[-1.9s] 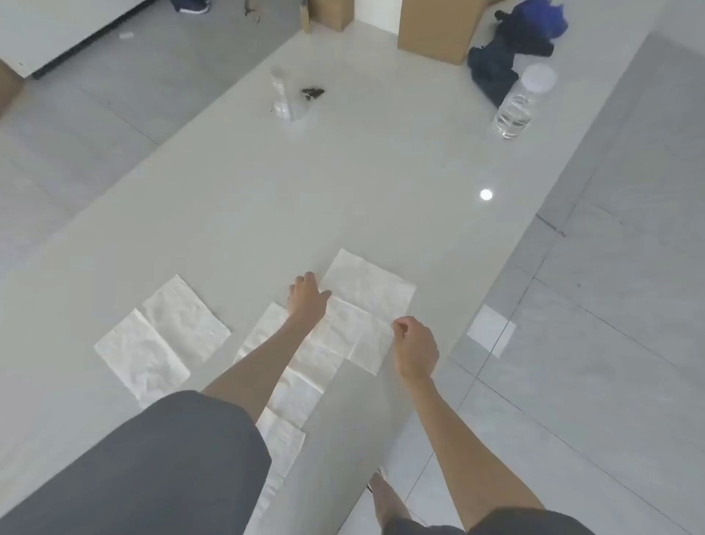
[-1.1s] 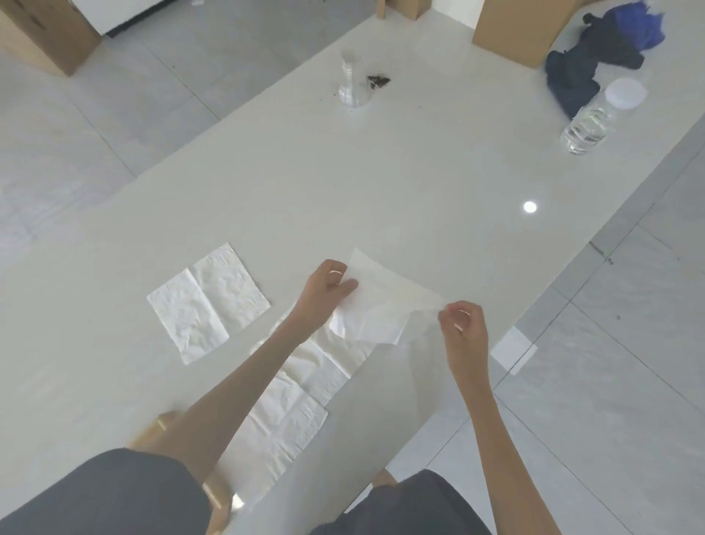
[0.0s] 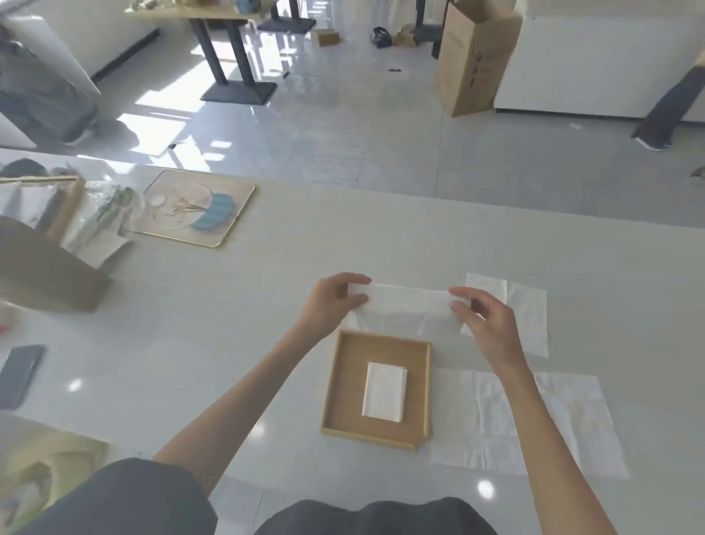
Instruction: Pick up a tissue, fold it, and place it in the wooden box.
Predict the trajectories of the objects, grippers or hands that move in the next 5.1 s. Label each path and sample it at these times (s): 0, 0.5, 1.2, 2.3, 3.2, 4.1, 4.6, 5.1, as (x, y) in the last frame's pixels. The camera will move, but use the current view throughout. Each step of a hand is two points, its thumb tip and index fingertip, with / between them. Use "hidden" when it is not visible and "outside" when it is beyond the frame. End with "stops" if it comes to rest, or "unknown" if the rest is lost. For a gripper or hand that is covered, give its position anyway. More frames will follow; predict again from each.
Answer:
white paper tissue: (405, 309) (412, 292) (432, 288) (412, 282) (425, 263) (436, 253) (427, 250) (430, 248)
left hand: (365, 298)/(372, 285) (364, 268)/(368, 264) (434, 284)/(435, 257) (398, 249)/(417, 257) (406, 243)/(419, 263) (399, 231)/(414, 234) (391, 212)/(403, 209) (409, 240)/(412, 225)
right hand: (452, 305)/(450, 292) (464, 288)/(470, 283) (413, 248)/(405, 251) (448, 249)/(430, 262) (461, 231)/(449, 237) (477, 231)/(464, 229) (453, 239)/(458, 215) (455, 244)/(462, 218)

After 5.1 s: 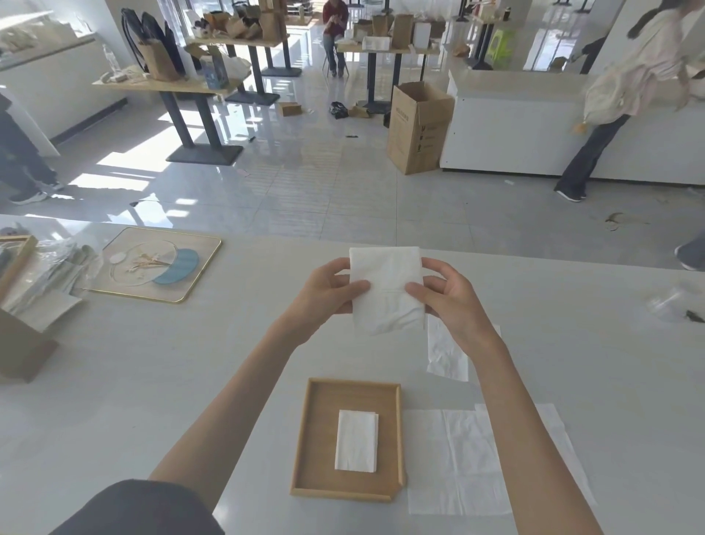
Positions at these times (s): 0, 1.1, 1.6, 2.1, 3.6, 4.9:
white paper tissue: (387, 290) (384, 297) (386, 306) (388, 310) (363, 417) (359, 437)
left hand: (367, 284)/(370, 270) (358, 281)/(363, 277) (364, 296)/(366, 283) (377, 299)/(378, 305) (347, 432)/(360, 400) (341, 461)/(349, 413)
right hand: (408, 285)/(413, 262) (421, 289)/(399, 288) (412, 291)/(407, 284) (416, 275)/(405, 272) (374, 434)/(371, 414) (372, 454)/(367, 431)

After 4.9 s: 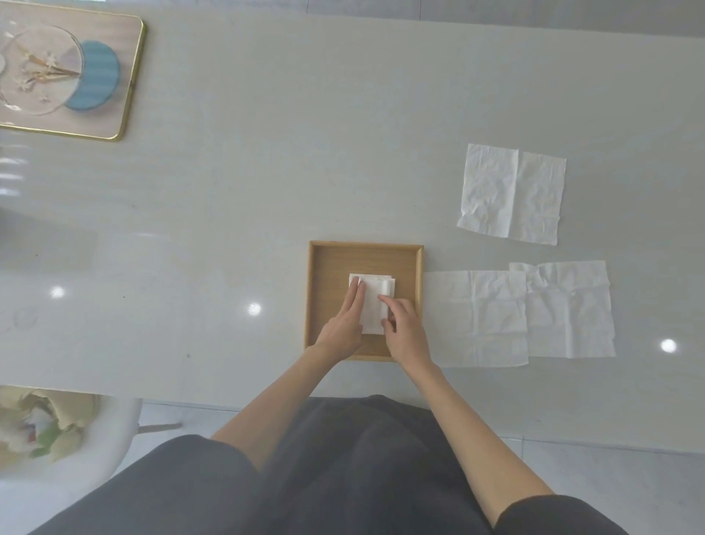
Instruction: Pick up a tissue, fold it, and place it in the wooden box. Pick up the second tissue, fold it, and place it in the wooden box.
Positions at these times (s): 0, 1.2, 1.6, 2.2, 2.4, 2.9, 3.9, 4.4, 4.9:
white paper tissue: (477, 318) (481, 321) (474, 325) (528, 307) (497, 278) (400, 219) (435, 228) (449, 204) (454, 223)
left hand: (353, 329)/(360, 281) (469, 281)/(468, 272) (478, 282)/(474, 278) (517, 288)/(507, 288) (475, 256)/(461, 255) (318, 219)/(300, 162) (358, 225)/(341, 129) (334, 186)/(252, 73) (317, 162)/(330, 148)
right hand: (387, 320)/(381, 297) (559, 357)/(552, 344) (578, 418)/(565, 404) (535, 350)/(557, 319) (495, 309)/(487, 290) (480, 194)/(477, 188) (507, 220)/(514, 178) (522, 221)/(519, 218) (595, 155)/(608, 136)

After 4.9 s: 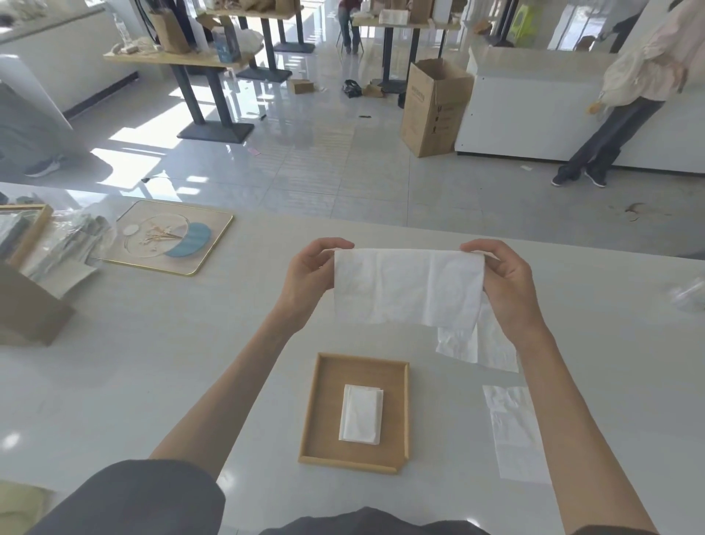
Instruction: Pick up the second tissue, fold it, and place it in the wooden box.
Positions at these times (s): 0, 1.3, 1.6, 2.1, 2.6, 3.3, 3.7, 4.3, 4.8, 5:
white paper tissue: (408, 287) (380, 278) (384, 277) (405, 314) (416, 320) (394, 310) (397, 313) (422, 312) (405, 307) (400, 302)
left hand: (343, 260)/(350, 254) (317, 258)/(326, 265) (325, 271)/(329, 263) (402, 306)/(408, 308) (407, 309)/(418, 313) (372, 289)/(382, 292) (375, 287)/(385, 289) (371, 274)/(384, 269) (383, 290)/(386, 277) (377, 282)/(379, 258)
right hand: (470, 264)/(465, 251) (433, 256)/(432, 235) (435, 253)/(436, 231) (403, 276)/(384, 265) (405, 275)/(384, 266) (423, 297)/(416, 299) (426, 297)/(420, 293) (458, 295)/(442, 291) (445, 279)/(434, 270) (423, 302)/(420, 289)

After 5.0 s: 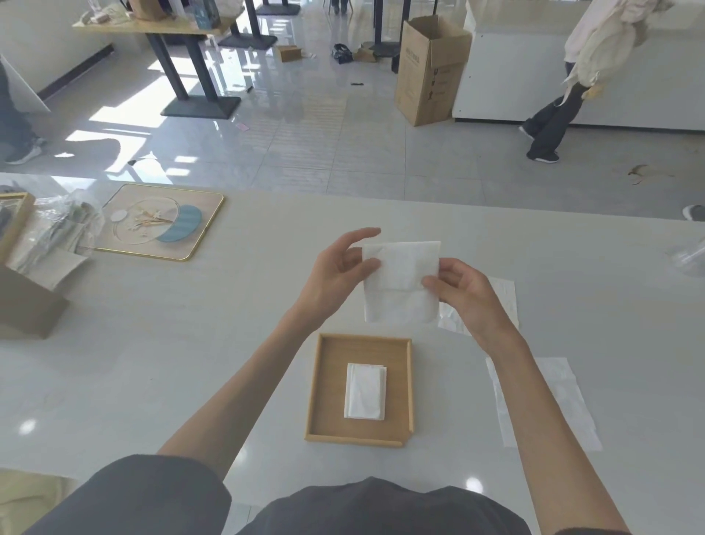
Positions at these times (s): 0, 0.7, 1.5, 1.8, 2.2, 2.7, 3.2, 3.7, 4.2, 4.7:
white paper tissue: (401, 281) (407, 275) (398, 290) (393, 291) (392, 306) (374, 345) (371, 391) (363, 392) stops
left hand: (376, 262)/(377, 236) (374, 272)/(380, 265) (375, 283)/(374, 264) (371, 281)/(372, 256) (373, 302)/(379, 290) (356, 322)/(363, 338) (351, 382)/(345, 364) (349, 402)/(356, 373) (350, 406)/(354, 366) (348, 413)/(356, 366)
right hand: (425, 280)/(422, 266) (427, 272)/(421, 258) (440, 289)/(407, 288) (410, 282)/(404, 271) (405, 285)/(404, 281) (387, 324)/(386, 310) (381, 392)/(376, 384) (372, 405)/(365, 383) (373, 405)/(368, 381) (377, 413)/(376, 377)

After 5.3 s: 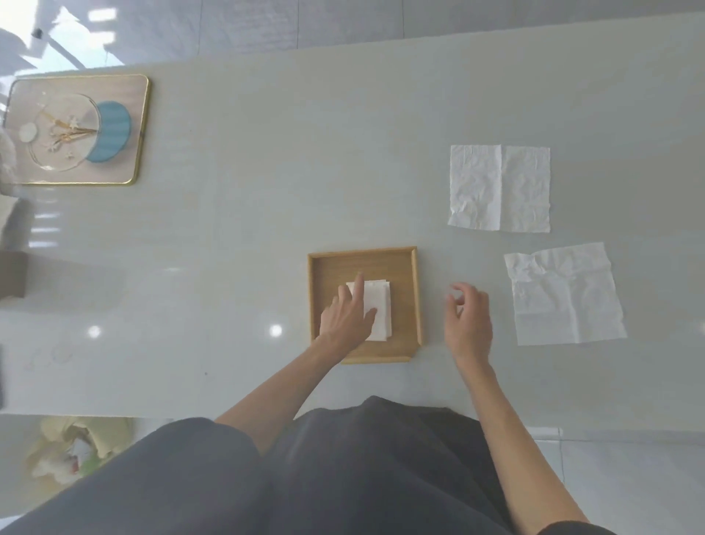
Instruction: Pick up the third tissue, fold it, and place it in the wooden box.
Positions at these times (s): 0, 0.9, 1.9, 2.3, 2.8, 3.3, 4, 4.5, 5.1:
white paper tissue: (565, 295) (562, 315) (376, 249) (362, 222) (350, 204) (345, 181) (339, 173) (330, 181) (349, 209)
left hand: (372, 307)/(358, 274) (555, 282)/(543, 263) (325, 270)/(320, 230) (284, 231)/(292, 201) (280, 234)/(285, 191) (224, 201)/(225, 200) (209, 160)/(208, 140) (213, 167)/(218, 149) (351, 190)/(360, 168)
right hand: (452, 296)/(455, 287) (599, 352)/(613, 339) (418, 242)/(416, 208) (413, 211)/(424, 156) (400, 210)/(420, 136) (417, 155)/(451, 21) (423, 159)/(402, 135) (420, 124)/(407, 126) (322, 142)/(324, 152)

